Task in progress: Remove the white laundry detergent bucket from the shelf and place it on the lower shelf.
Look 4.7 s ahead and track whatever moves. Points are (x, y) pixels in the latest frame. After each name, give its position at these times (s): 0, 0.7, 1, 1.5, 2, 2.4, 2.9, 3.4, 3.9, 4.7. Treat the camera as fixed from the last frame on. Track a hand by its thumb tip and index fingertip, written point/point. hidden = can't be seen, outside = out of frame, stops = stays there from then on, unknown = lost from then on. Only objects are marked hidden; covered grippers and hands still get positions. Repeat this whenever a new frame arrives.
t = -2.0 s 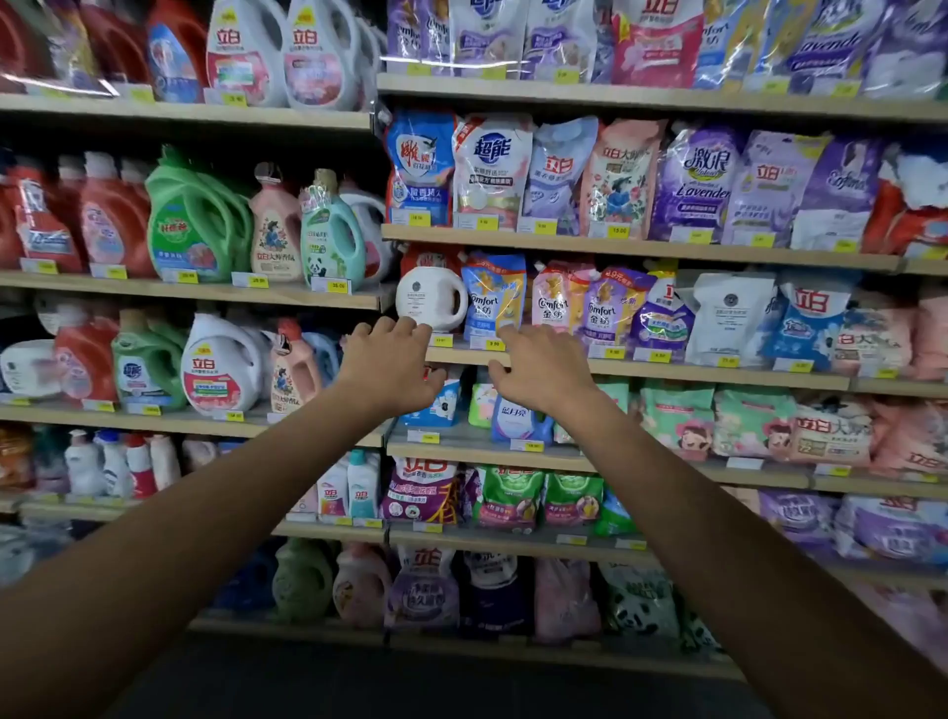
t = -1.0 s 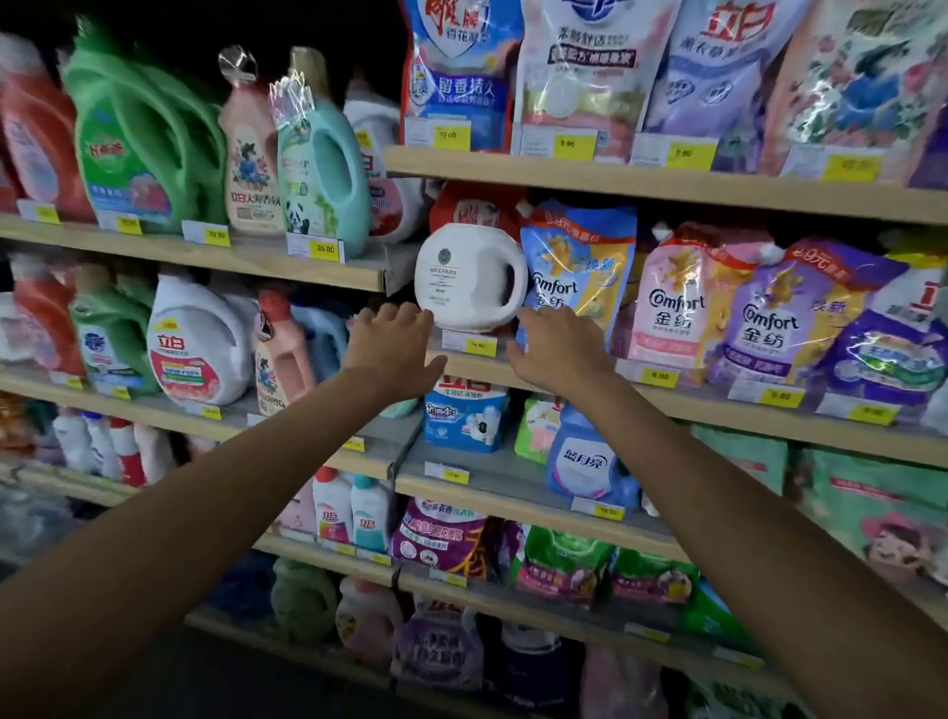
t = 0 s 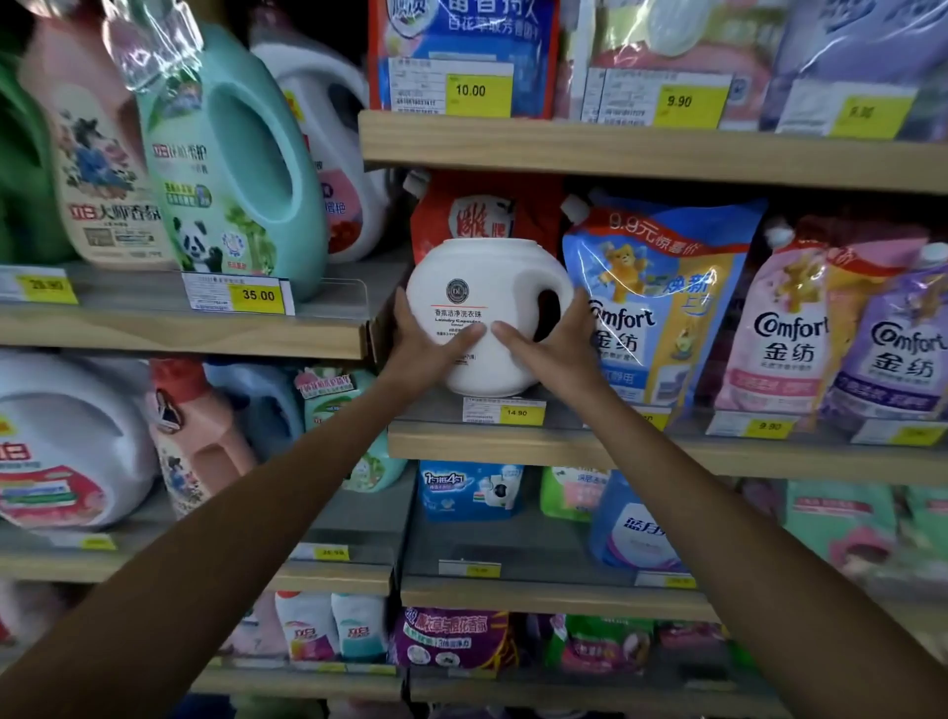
white round detergent bucket: (489, 313) (506, 291) (511, 335) (466, 576) outside outside outside outside outside outside
left hand: (480, 329)/(412, 288) (497, 299)/(407, 264) (485, 349)/(411, 308) (442, 627)/(377, 530) outside outside outside outside outside outside
right hand: (494, 322)/(570, 281) (519, 312)/(600, 247) (533, 365)/(616, 279) (499, 614)/(584, 499) outside/(181, 613) outside outside outside outside outside

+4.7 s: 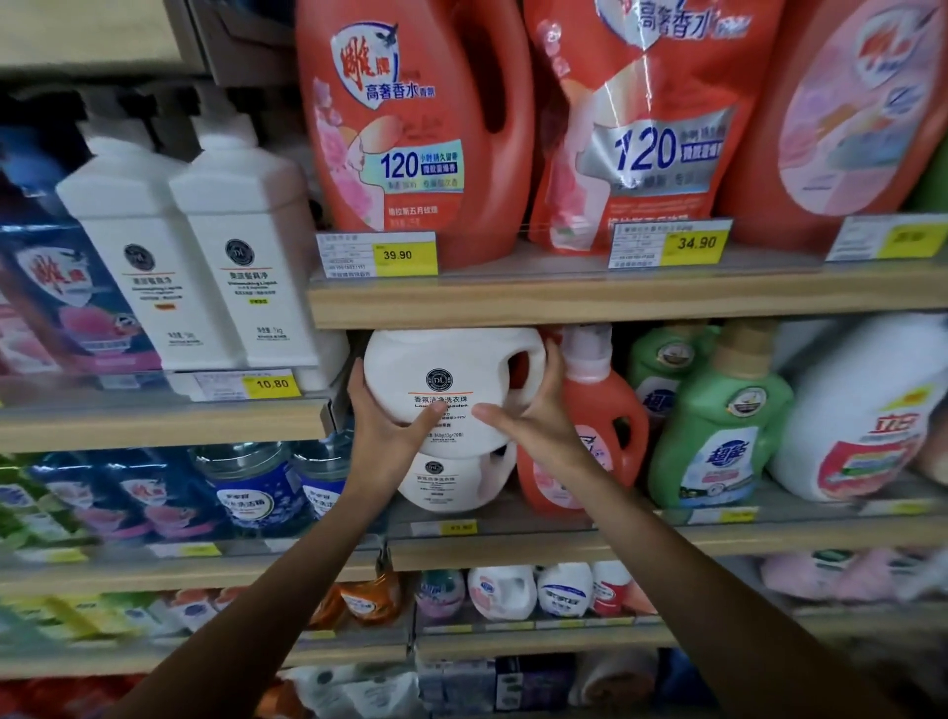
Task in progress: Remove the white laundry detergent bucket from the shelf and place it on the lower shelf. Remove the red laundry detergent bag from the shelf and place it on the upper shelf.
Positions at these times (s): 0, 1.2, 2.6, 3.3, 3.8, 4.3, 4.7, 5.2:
red detergent spout bag: (646, 116) (646, 116) (646, 116) (646, 116) (646, 116) (653, 42) (659, 38) outside
left hand: (444, 403)/(368, 352) (429, 400)/(377, 373) (467, 403)/(442, 357) (699, 243)/(655, 181) (672, 177)/(597, 103) (643, 184)/(573, 110) (638, 181)/(583, 110) (731, 58)/outside
right hand: (471, 409)/(539, 334) (452, 393)/(507, 337) (524, 397)/(521, 379) (769, 243)/(753, 227) (735, 168)/(764, 124) (654, 188)/(713, 139) (665, 185)/(710, 149) (759, 77)/(819, 37)

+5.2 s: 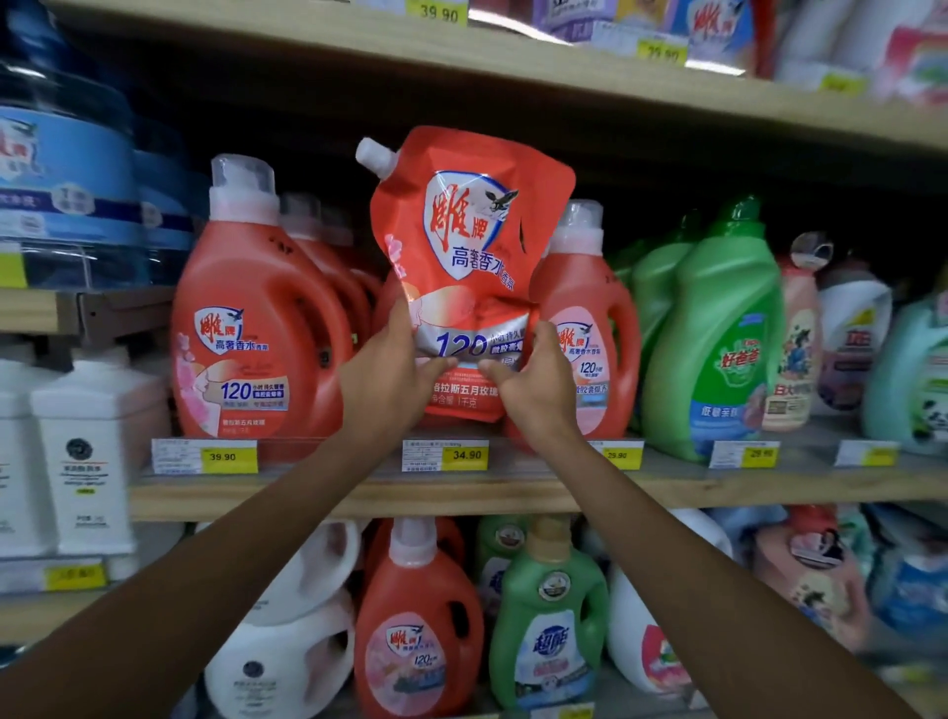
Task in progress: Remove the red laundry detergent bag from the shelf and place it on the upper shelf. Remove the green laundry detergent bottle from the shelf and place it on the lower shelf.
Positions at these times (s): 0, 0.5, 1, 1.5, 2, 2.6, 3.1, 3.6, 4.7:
red detergent spout bag: (468, 270) (744, 303) outside outside outside outside outside outside outside
left hand: (455, 350)/(414, 292) (731, 407)/(664, 331) outside outside outside outside outside outside outside
right hand: (479, 359)/(515, 339) (756, 421)/(794, 385) outside outside outside outside outside outside outside

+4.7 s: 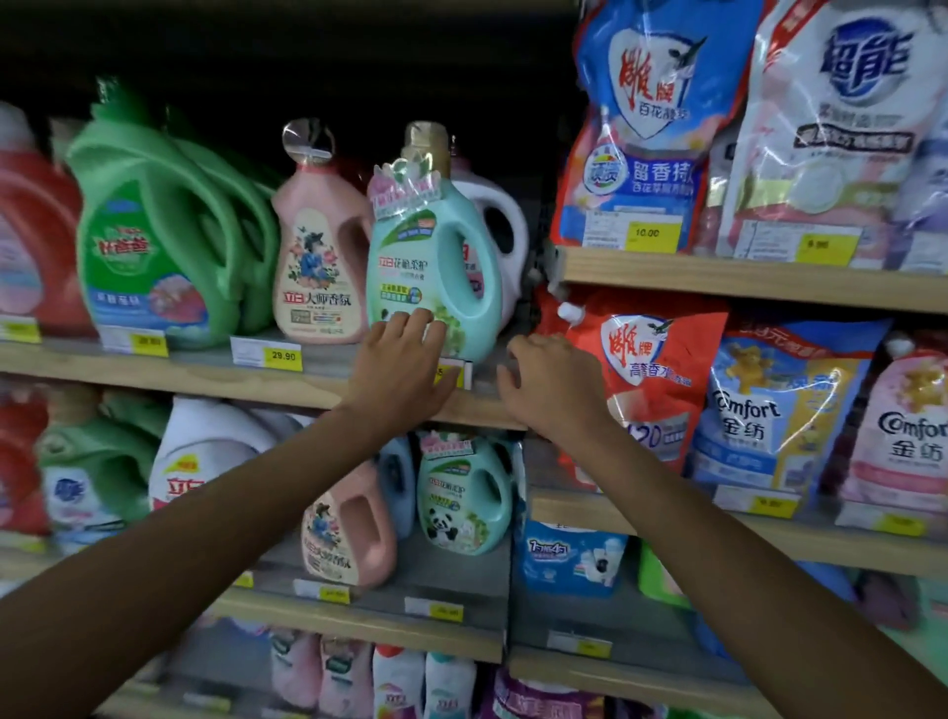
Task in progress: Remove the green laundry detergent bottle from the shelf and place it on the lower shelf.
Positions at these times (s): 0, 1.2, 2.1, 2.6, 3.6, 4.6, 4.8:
mint green panda detergent bottle: (432, 259) (429, 269) (426, 233) (386, 225) (426, 555) (465, 527) (466, 527)
left hand: (452, 369)/(428, 338) (407, 308)/(388, 245) (403, 285)/(373, 222) (362, 274)/(326, 210) (398, 614)/(381, 529) (443, 573)/(427, 511) (442, 580)/(426, 515)
right hand: (502, 364)/(515, 358) (416, 298)/(493, 232) (415, 268)/(480, 218) (384, 255)/(450, 192) (423, 606)/(486, 548) (466, 571)/(518, 524) (465, 571)/(516, 526)

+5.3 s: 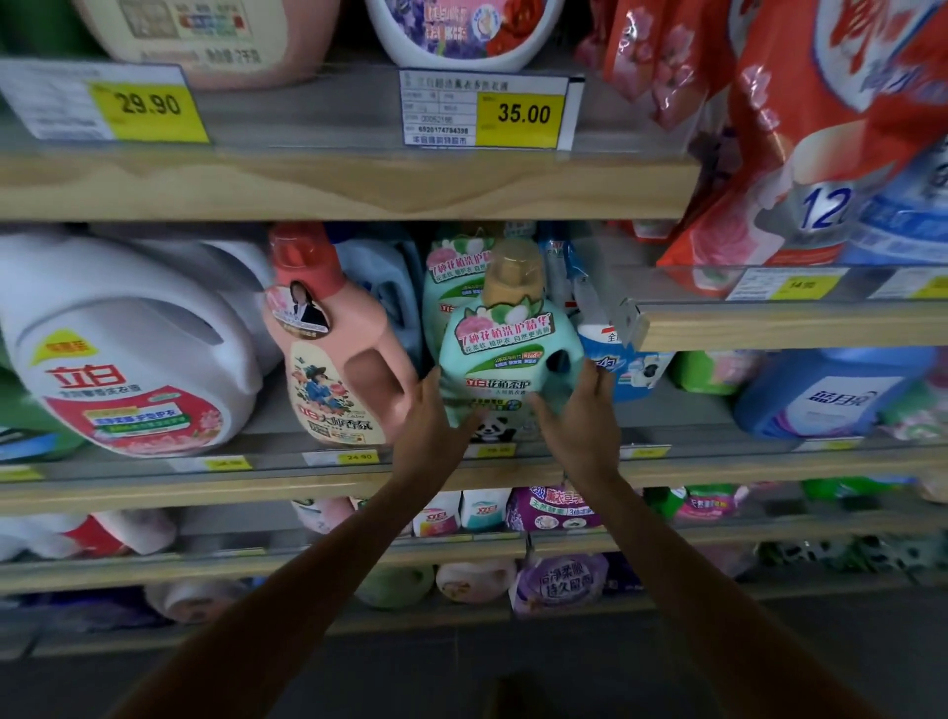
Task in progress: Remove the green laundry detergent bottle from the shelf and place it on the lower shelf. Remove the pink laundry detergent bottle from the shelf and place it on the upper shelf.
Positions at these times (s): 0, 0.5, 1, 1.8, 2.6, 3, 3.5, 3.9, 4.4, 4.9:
pink detergent bottle: (339, 344) (339, 344) (334, 343) (343, 344) (302, 360) (262, 328) outside hidden outside outside
left hand: (486, 409)/(453, 372) (351, 422)/(313, 395) (317, 407)/(259, 366) (333, 403)/(302, 348) (286, 429)/(275, 380) (226, 434)/(190, 337) outside unknown
right hand: (526, 392)/(575, 361) (409, 435)/(444, 408) (346, 404)/(404, 346) (342, 395)/(416, 330) (300, 427)/(363, 353) (257, 421)/(359, 319) outside unknown

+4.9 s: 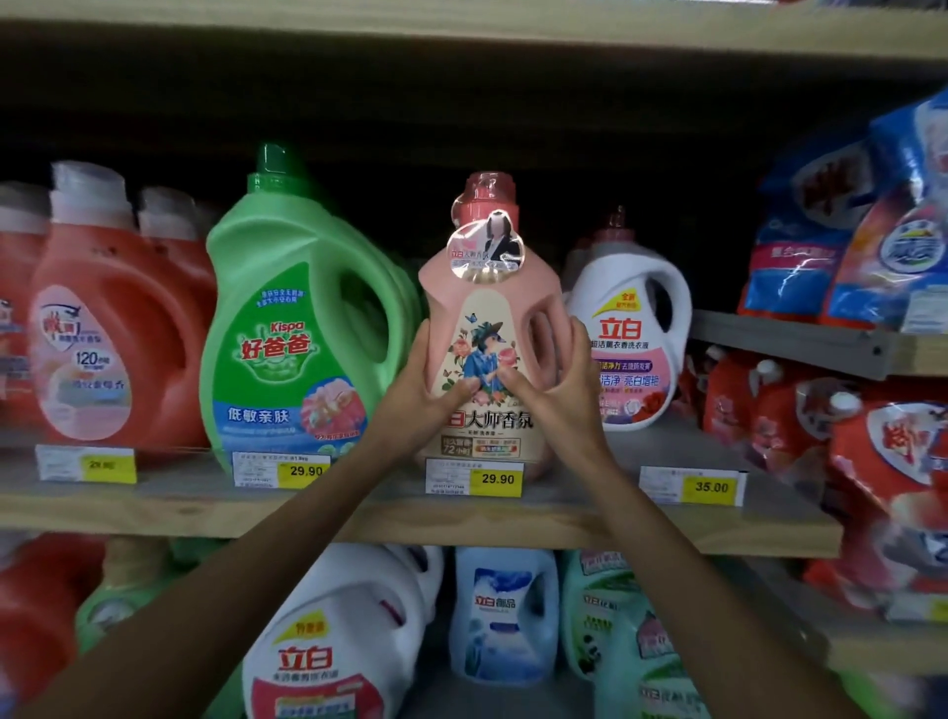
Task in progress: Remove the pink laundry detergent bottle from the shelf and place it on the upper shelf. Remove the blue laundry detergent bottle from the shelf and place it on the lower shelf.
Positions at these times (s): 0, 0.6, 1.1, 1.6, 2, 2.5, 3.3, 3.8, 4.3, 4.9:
left hand: (480, 377)/(433, 315) (463, 405)/(431, 353) (432, 525)/(403, 457) (637, 680)/(565, 575) outside outside outside outside outside outside
right hand: (498, 368)/(563, 311) (502, 410)/(540, 355) (500, 505)/(524, 458) (738, 686)/(736, 608) outside outside outside outside outside outside

